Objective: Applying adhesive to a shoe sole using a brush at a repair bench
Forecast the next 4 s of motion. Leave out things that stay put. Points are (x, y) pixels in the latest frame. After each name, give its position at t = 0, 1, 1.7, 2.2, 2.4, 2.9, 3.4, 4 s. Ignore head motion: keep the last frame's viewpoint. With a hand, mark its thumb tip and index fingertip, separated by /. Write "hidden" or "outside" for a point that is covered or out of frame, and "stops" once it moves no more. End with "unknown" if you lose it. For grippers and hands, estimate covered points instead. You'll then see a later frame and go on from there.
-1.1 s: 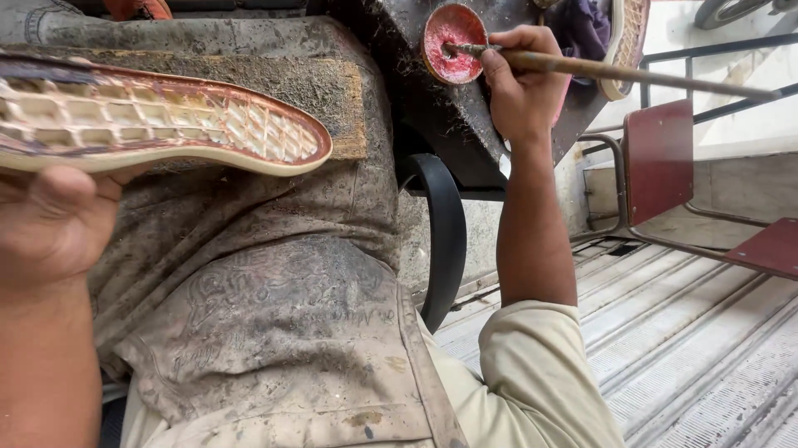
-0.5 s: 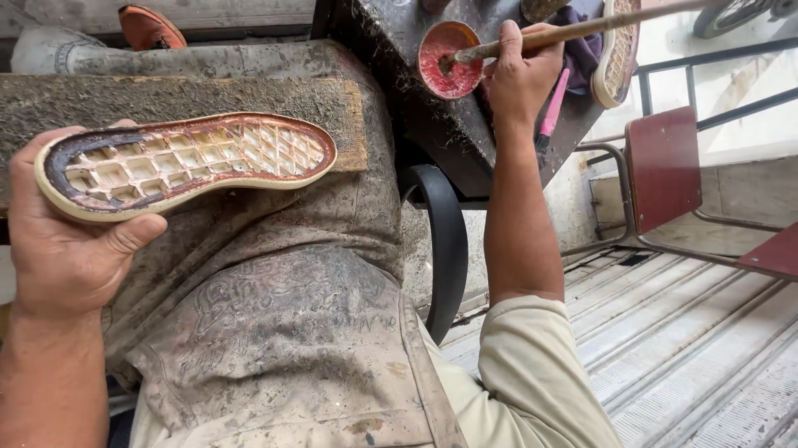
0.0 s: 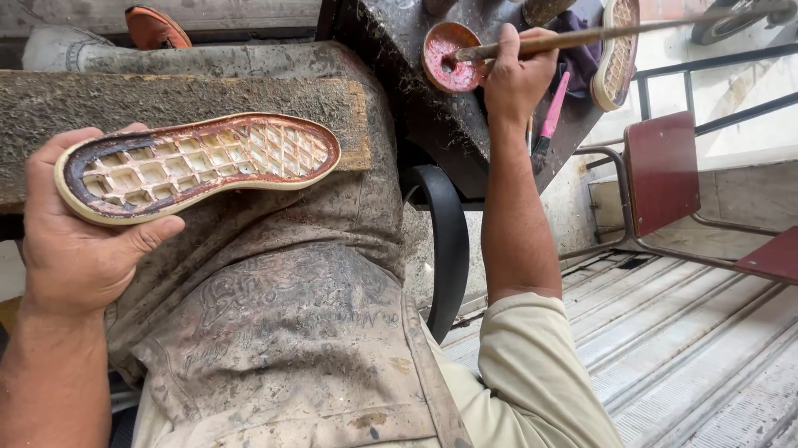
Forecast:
cream waffle-pattern shoe sole: (197, 162) (202, 162) (264, 202) (209, 232) (222, 207) (228, 220) (231, 212) (192, 177)
long wooden glue brush: (598, 34) (521, 94) (452, 223) (429, 188) (399, 312) (371, 314) (352, 315) (379, 252)
left hand: (176, 228)/(93, 138) (197, 227)/(99, 139) (207, 199)/(195, 85) (96, 60)/(251, 90) (121, 78)/(244, 100) (146, 114)/(241, 129) (147, 120)/(227, 119) (52, 93)/(143, 98)
right hand: (507, 24)/(517, 42) (485, 78)/(497, 73) (287, 181)/(320, 162) (296, 202)/(286, 212) (290, 290)/(267, 294) (276, 215)/(275, 241) (265, 324)/(259, 324) (282, 291)/(285, 299)

